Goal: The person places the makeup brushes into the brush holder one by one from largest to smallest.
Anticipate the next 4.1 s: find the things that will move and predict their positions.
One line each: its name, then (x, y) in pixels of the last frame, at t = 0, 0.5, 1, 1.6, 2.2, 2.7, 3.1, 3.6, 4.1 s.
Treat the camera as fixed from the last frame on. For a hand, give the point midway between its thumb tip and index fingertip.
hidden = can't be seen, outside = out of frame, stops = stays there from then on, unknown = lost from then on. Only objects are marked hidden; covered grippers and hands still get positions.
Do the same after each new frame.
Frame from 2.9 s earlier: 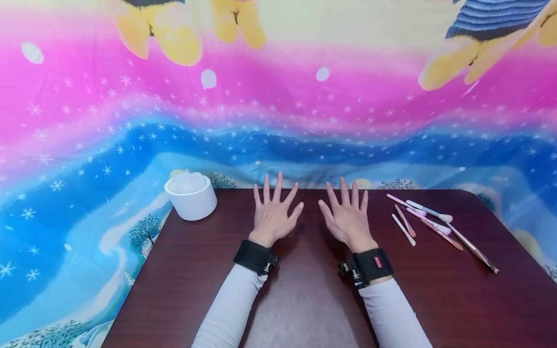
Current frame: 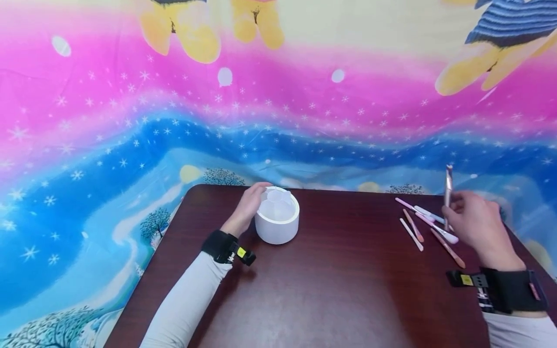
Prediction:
white round brush holder: (278, 216) (299, 230) (305, 235) stops
long gold makeup brush: (448, 196) (374, 177) (338, 180) (320, 194) (309, 199) stops
pale blue brush with cream bristles: (433, 216) (433, 216) (433, 216) (433, 216) (433, 216) (433, 216) (433, 216) (434, 233) (449, 235)
left hand: (270, 187) (295, 196) (302, 201) stops
right hand: (451, 204) (375, 184) (337, 188) (320, 202) (344, 196) (415, 196) (447, 220) (447, 229) (451, 224)

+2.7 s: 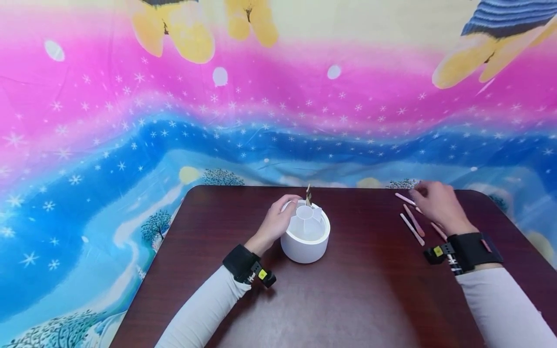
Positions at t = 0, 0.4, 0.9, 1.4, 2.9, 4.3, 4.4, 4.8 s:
pale blue brush with cream bristles: (435, 212) (434, 211) (435, 227) (450, 230) (323, 188) (315, 205) stops
thick light pink makeup brush: (436, 226) (436, 226) (436, 226) (436, 226) (436, 226) (436, 226) (436, 226) (466, 251)
right hand: (414, 191) (447, 214) (448, 223) (451, 218) (327, 187) (441, 207) (444, 209) (476, 247)

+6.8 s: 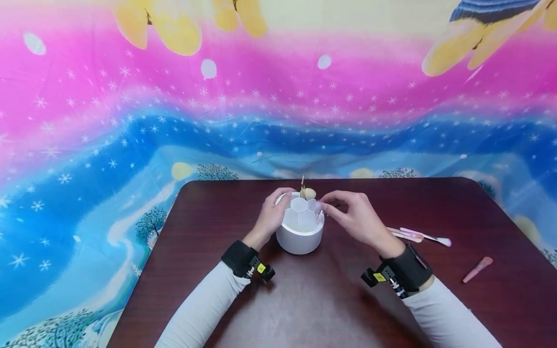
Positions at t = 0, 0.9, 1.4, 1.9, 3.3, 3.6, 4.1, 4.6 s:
slim pink brush with white tip: (426, 236) (426, 236) (423, 231) (421, 230) (317, 210) (319, 215) stops
right hand: (325, 205) (417, 220) (433, 230) (424, 230) (326, 200) (355, 199) (394, 225) (407, 229)

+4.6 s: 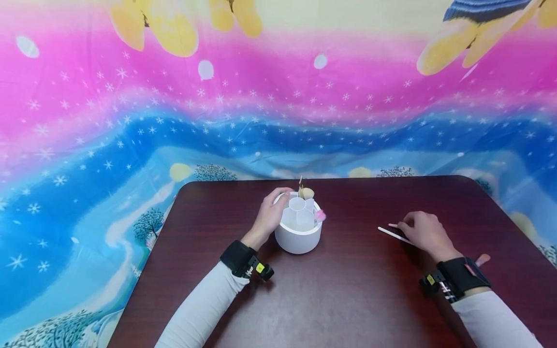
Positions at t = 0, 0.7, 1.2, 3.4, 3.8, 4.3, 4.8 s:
small rose pink makeup brush: (397, 226) (398, 212) (370, 196) (312, 225) (312, 225) (312, 225) hidden
dusty pink brush with orange bristles: (482, 260) (482, 260) (482, 260) (469, 260) (418, 208) (349, 201) (312, 218)
right hand: (405, 226) (404, 217) (373, 191) (471, 250) (424, 203) (354, 197) (317, 210)

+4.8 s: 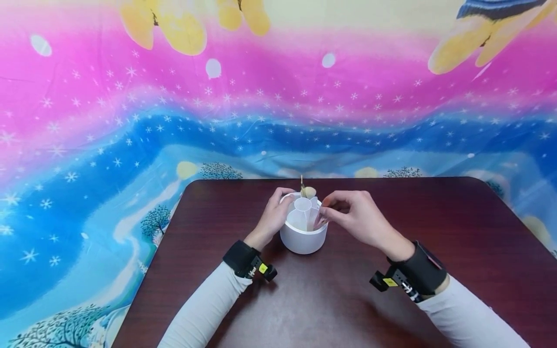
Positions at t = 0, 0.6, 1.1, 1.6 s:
right hand: (324, 211) (370, 215) (406, 246) (405, 239)

